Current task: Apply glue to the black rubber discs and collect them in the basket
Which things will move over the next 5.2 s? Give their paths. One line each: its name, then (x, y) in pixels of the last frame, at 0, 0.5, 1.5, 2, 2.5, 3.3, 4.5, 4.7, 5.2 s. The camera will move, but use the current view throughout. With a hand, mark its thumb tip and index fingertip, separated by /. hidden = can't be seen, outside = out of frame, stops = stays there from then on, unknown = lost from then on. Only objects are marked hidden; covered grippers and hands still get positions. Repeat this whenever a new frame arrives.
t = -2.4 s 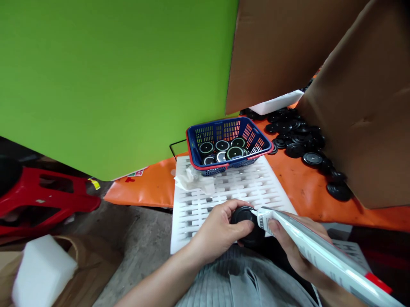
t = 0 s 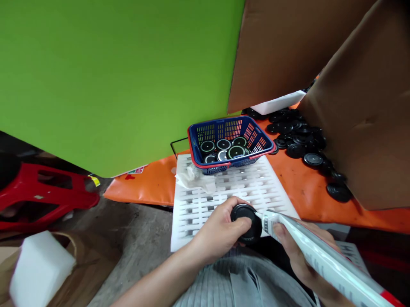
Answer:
white and silver glue tube: (330, 262) (329, 263) (318, 181) (291, 178) stops
black rubber disc: (246, 223) (246, 223) (231, 204) (232, 201) (235, 202) (246, 212) (222, 155) stops
black rubber disc: (313, 159) (313, 159) (313, 159) (313, 159) (313, 159) (313, 159) hidden hidden (255, 199)
left hand: (253, 222)/(253, 212) (254, 223)/(252, 213) (238, 201)/(235, 194) (236, 199)/(237, 191) (225, 192)/(237, 191) (248, 213)/(251, 195) (233, 203)/(234, 200) (245, 209)/(246, 207) (254, 201)/(256, 198)
right hand: (277, 228)/(281, 245) (278, 229)/(276, 239) (297, 179)/(296, 184) (287, 179)/(288, 191) (270, 173)/(265, 174) (256, 204)/(249, 206) (292, 139)/(292, 137) (303, 153)/(305, 148) (272, 207)/(266, 196)

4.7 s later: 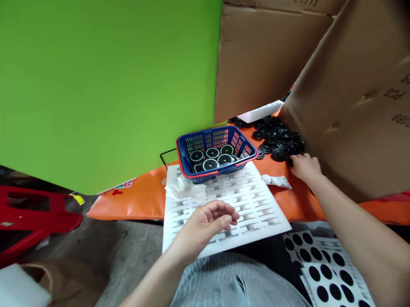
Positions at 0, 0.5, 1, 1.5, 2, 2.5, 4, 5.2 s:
white and silver glue tube: (276, 181) (276, 181) (278, 178) (299, 223) (288, 224) (299, 245) (305, 253) (303, 258)
black rubber disc: hidden (240, 206) (235, 224) (237, 227) (235, 229) (238, 232) (239, 234) (239, 235)
left hand: (233, 216)/(235, 214) (242, 207)/(245, 203) (240, 220)/(240, 213) (246, 226)/(245, 216) (244, 228)/(247, 221) (245, 233)/(250, 222) (250, 232)/(246, 220) (244, 234)/(244, 221)
right hand: (286, 158)/(287, 152) (260, 212)/(253, 201) (275, 176)/(276, 182) (263, 223)/(262, 218) (258, 224)/(255, 219) (255, 233)/(261, 242) (261, 229)/(259, 236) (266, 234)/(266, 246)

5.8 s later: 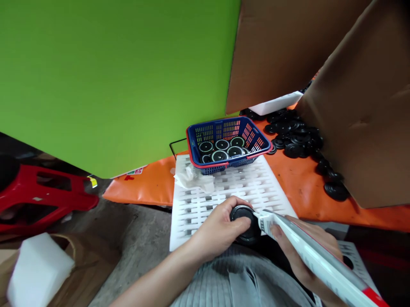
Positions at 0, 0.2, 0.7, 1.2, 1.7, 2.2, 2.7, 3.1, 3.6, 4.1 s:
white and silver glue tube: (319, 260) (319, 261) (316, 262) (309, 262) (298, 262) (322, 186) (303, 181) (289, 177) stops
black rubber disc: (246, 225) (245, 225) (244, 223) (243, 223) (242, 219) (232, 208) (216, 199) (225, 199) (232, 203) (242, 211)
left hand: (249, 221)/(251, 211) (248, 222)/(248, 210) (248, 221)/(247, 211) (249, 222)/(246, 209) (250, 218)/(249, 208) (240, 205)/(237, 196) (218, 192)/(219, 189) (213, 185)/(229, 187) (230, 202)/(236, 192) (240, 212)/(245, 195)
right hand: (277, 228)/(281, 246) (277, 229)/(283, 249) (278, 230)/(280, 244) (278, 233)/(277, 243) (274, 237)/(276, 247) (298, 185)/(298, 185) unknown

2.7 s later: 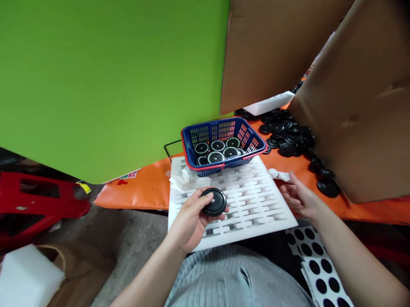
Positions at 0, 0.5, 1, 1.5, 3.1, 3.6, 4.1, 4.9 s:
white and silver glue tube: (299, 180) (285, 176) (285, 176) (285, 176) (285, 176) (285, 176) (301, 173) (225, 182)
black rubber disc: (213, 201) (223, 200) (230, 204) (240, 212) (235, 150) stops
black rubber disc: hidden hidden hidden hidden (294, 152) (240, 217) (165, 221) (191, 219)
left hand: (216, 194)/(217, 191) (210, 187)/(226, 189) (228, 204)/(233, 193) (238, 214)/(243, 196) (241, 211)/(240, 203) (251, 216)/(252, 218) (175, 211)/(181, 205) (192, 225)/(197, 227)

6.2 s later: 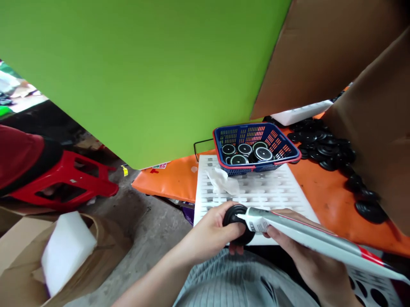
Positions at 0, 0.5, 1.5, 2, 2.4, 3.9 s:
white and silver glue tube: (317, 239) (317, 237) (335, 249) (335, 246) (333, 248) (323, 251)
black rubber disc: (238, 225) (245, 225) (257, 229) (256, 225) stops
left hand: (248, 229)/(247, 221) (254, 230)/(252, 223) (266, 228)/(265, 222) (267, 226)/(264, 220) (268, 225)/(260, 215) (264, 222)/(264, 211)
right hand: (270, 227)/(265, 221) (271, 229)/(265, 219) (281, 225)/(278, 237) (286, 225)/(283, 235) (287, 229)/(287, 240) (292, 231)/(292, 240)

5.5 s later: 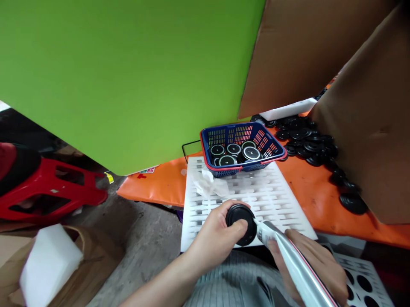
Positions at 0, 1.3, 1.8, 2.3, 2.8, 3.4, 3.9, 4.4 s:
white and silver glue tube: (298, 267) (297, 181) stops
black rubber disc: (241, 224) (232, 201) (223, 208) (237, 213) (249, 218) (245, 141) (253, 146) (253, 146)
left hand: (249, 224)/(252, 212) (234, 193)/(234, 191) (216, 195)/(226, 196) (235, 208)/(241, 202) (246, 212)/(256, 210) (249, 214)/(249, 198) (239, 208)/(240, 220) (254, 202)/(259, 210)
right hand: (275, 239)/(274, 252) (307, 181)/(299, 195) (244, 210)/(242, 215) (254, 227)/(242, 222) (257, 210)/(254, 219) (251, 137)/(250, 138) (294, 134)/(297, 132) (309, 162)/(304, 153)

